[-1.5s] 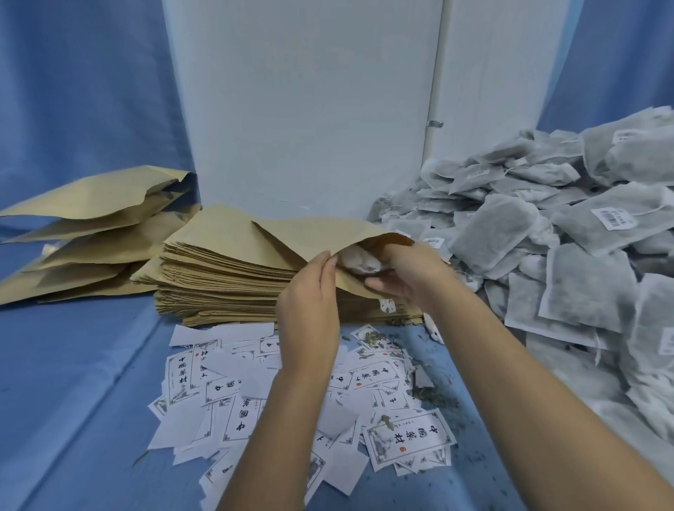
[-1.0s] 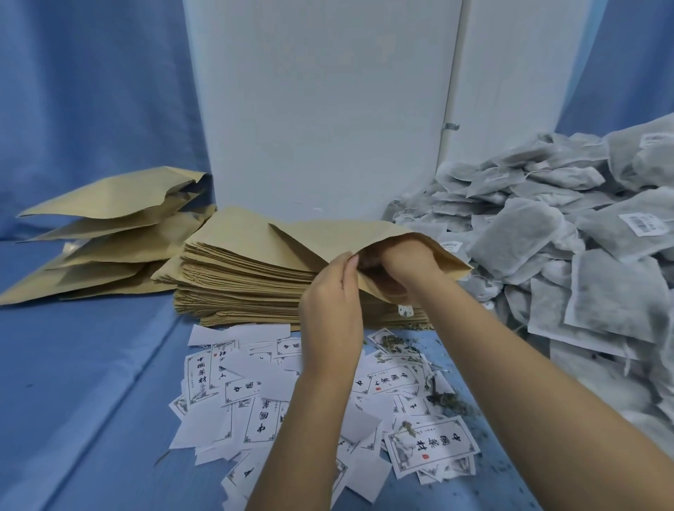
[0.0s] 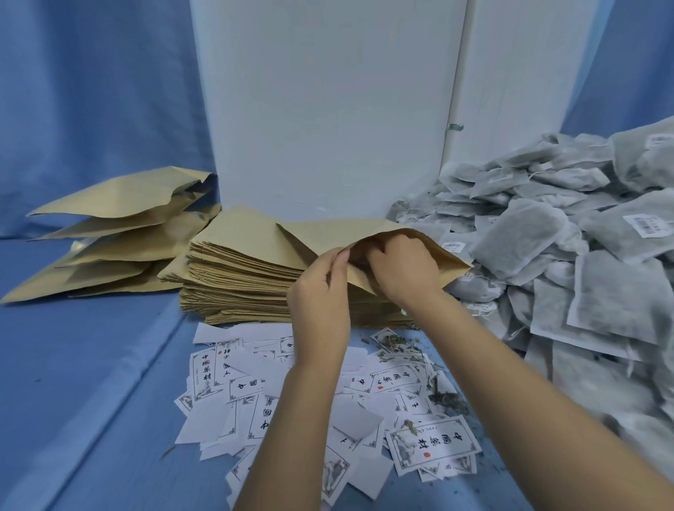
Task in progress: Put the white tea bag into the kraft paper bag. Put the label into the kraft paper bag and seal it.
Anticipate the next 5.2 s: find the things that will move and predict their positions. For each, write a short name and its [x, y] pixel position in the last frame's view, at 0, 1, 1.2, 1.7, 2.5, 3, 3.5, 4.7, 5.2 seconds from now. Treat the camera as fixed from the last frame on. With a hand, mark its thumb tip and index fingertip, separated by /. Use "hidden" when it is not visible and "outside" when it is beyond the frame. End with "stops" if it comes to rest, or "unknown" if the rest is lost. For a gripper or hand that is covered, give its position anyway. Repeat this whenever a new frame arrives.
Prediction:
kraft paper bag: [360, 242] [360, 249] [361, 246] [361, 247] [377, 247] [378, 253] [374, 252] stops
white tea bag: hidden [359, 252] [359, 253] [361, 254] [380, 257] hidden hidden hidden hidden
white paper label: hidden [347, 342] [348, 300] [381, 275] hidden hidden hidden hidden hidden
left hand: [341, 253]/[351, 248] [317, 254]/[321, 244] [316, 255]/[321, 246] [316, 251]/[329, 256] [330, 255]/[348, 250] [367, 283]/[366, 297] [356, 278]/[350, 288] [362, 287]/[350, 299] [335, 274]/[332, 286]
right hand: [370, 244]/[372, 262] [357, 347]/[358, 340] [363, 288]/[364, 283] [390, 278]/[384, 275] [358, 273]/[360, 312] [362, 280]/[366, 300] [364, 280]/[372, 298] [399, 282]/[412, 295] [396, 283]/[406, 294]

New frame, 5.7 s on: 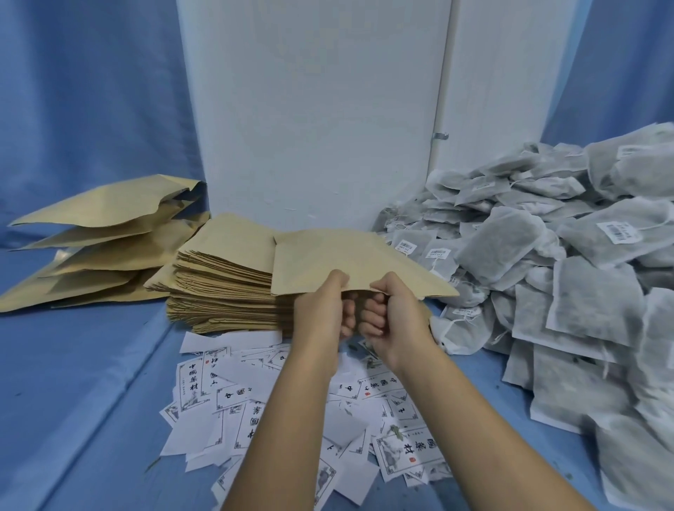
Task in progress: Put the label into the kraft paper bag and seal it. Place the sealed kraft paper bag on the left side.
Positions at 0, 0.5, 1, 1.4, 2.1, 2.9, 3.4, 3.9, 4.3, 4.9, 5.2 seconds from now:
kraft paper bag: [350, 261] [316, 260] [298, 259] [284, 259] [311, 261] [333, 263] [337, 263] [297, 259] [180, 172] [100, 175] [102, 178]
left hand: [349, 282]/[360, 300] [345, 285]/[339, 298] [345, 288]/[339, 300] [340, 291]/[346, 305] [329, 285]/[338, 301] [305, 284]/[302, 299] [255, 275]/[272, 287] [284, 281]/[270, 268] [176, 198]/[166, 191] [81, 192]/[87, 191] [109, 198]/[110, 196]
right hand: [368, 287]/[383, 300] [364, 289]/[370, 301] [361, 293]/[372, 300] [342, 290]/[357, 309] [362, 278]/[370, 300] [364, 286]/[377, 304] [369, 285]/[382, 303] [348, 286]/[345, 290] [240, 228]/[245, 212] [144, 193]/[144, 196] [147, 190]/[146, 188]

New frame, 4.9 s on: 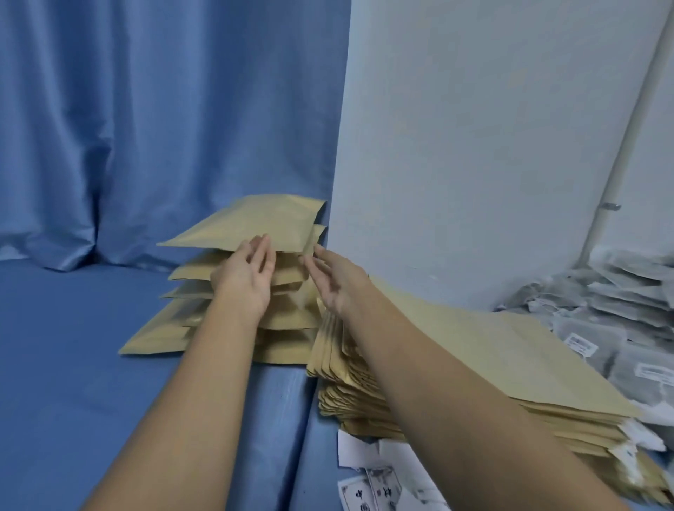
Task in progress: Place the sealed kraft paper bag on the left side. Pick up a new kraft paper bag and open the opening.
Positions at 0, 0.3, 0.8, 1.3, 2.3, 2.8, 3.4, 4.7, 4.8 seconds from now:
kraft paper bag: [484, 348] [484, 348] [468, 343] [483, 353] [501, 360] [507, 365] [516, 365] [541, 363] [574, 334]
left hand: [249, 246]/[252, 243] [286, 261]/[290, 260] [444, 356]/[462, 360] [438, 356]/[457, 364] [583, 443]/[583, 416] [575, 437]/[565, 418] [593, 428]/[585, 417] [548, 424]/[541, 384] [611, 414]/[597, 406]
right hand: [308, 252]/[306, 255] [326, 256]/[327, 254] [458, 402]/[477, 401] [536, 414]/[513, 404] [593, 449]/[586, 423] [592, 454]/[620, 458] [584, 456]/[613, 453] [601, 437]/[611, 418] [596, 434]/[594, 402]

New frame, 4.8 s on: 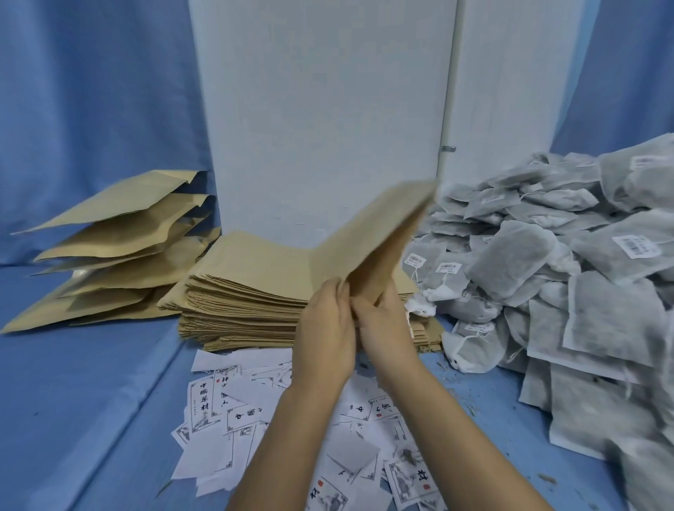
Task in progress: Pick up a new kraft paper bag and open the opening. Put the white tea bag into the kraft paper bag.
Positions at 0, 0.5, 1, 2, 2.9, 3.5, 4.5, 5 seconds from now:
kraft paper bag: [369, 244] [317, 284] [327, 285] [334, 284] [363, 268] [373, 253] [359, 254] [362, 263]
white tea bag: [512, 259] [512, 259] [512, 259] [512, 259] [514, 255] [498, 261] [402, 277] [367, 272]
left hand: [344, 283]/[351, 283] [303, 311]/[312, 303] [323, 322]/[332, 297] [305, 283]/[290, 267] [333, 266]/[330, 258] [341, 247]/[340, 238] [346, 257]/[346, 245] [354, 270]/[354, 263]
right hand: [346, 301]/[340, 279] [373, 311]/[342, 270] [373, 314]/[346, 281] [403, 302]/[387, 274] [465, 276]/[481, 260] [510, 266]/[500, 251] [409, 262]/[413, 261] [381, 275]/[382, 280]

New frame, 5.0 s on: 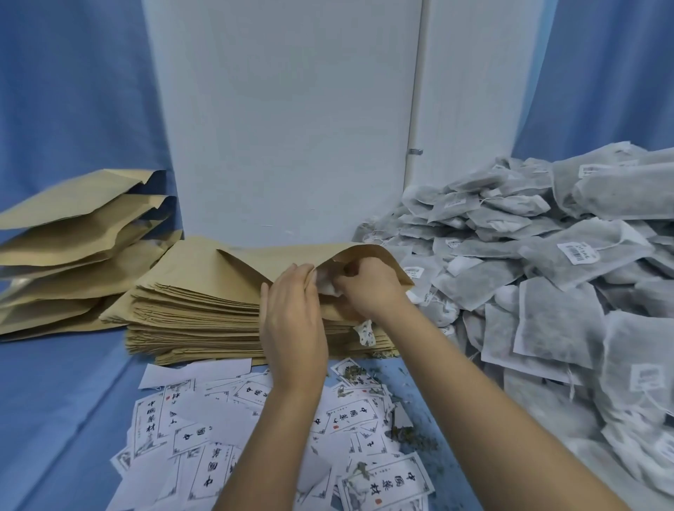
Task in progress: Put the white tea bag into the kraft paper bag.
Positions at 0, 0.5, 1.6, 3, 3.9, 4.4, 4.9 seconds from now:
kraft paper bag: [318, 272] [322, 271] [326, 257] [319, 254] [302, 269] [310, 267] [314, 271]
white tea bag: [330, 278] hidden [325, 252] [315, 252] hidden hidden hidden
white tea bag with barcode tag: hidden hidden [392, 289] [389, 299] [338, 274] [320, 279] [324, 277]
left hand: [310, 280]/[311, 271] [316, 285]/[316, 278] [274, 253]/[282, 249] [255, 248]/[262, 244] [308, 279]/[304, 262] [302, 278]/[304, 264] [297, 279]/[302, 265]
right hand: [342, 282]/[343, 287] [319, 284]/[313, 302] [413, 291]/[410, 304] [395, 301]/[388, 279] [352, 262]/[344, 251] [319, 272]/[299, 266] [325, 270]/[317, 275]

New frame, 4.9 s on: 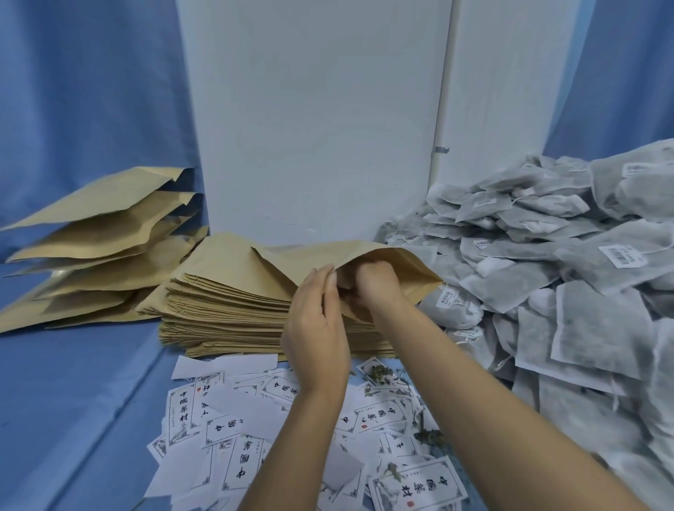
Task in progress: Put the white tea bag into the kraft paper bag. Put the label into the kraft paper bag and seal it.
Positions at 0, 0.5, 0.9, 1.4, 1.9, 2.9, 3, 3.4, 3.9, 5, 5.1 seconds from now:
kraft paper bag: [345, 269] [353, 264] [361, 265] [359, 266] [358, 261] [354, 274] [354, 276] [347, 276] [341, 281] stops
white tea bag with barcode tag: [354, 275] [357, 274] [361, 258] [355, 258] [353, 254] hidden hidden hidden hidden hidden hidden
white tea bag with barcode tag: [451, 307] [451, 307] [454, 302] [438, 303] [440, 297] [389, 285] [382, 283] [353, 276] [344, 277] stops
left hand: [329, 276]/[333, 263] [342, 266]/[342, 256] [333, 257]/[335, 251] [317, 259]/[326, 254] [317, 253]/[325, 250] [341, 290]/[342, 273] [339, 287]/[338, 270] [314, 290]/[309, 280] [297, 287]/[300, 276] [289, 291]/[293, 279] [289, 291]/[294, 278]
right hand: [352, 268]/[345, 273] [375, 267]/[356, 267] [446, 317]/[461, 307] [424, 309]/[432, 288] [469, 297]/[448, 290] [376, 270]/[365, 279] [374, 265]/[372, 285] [340, 317]/[329, 327] [333, 407]/[303, 383] [306, 394]/[302, 401] [311, 383]/[298, 388]

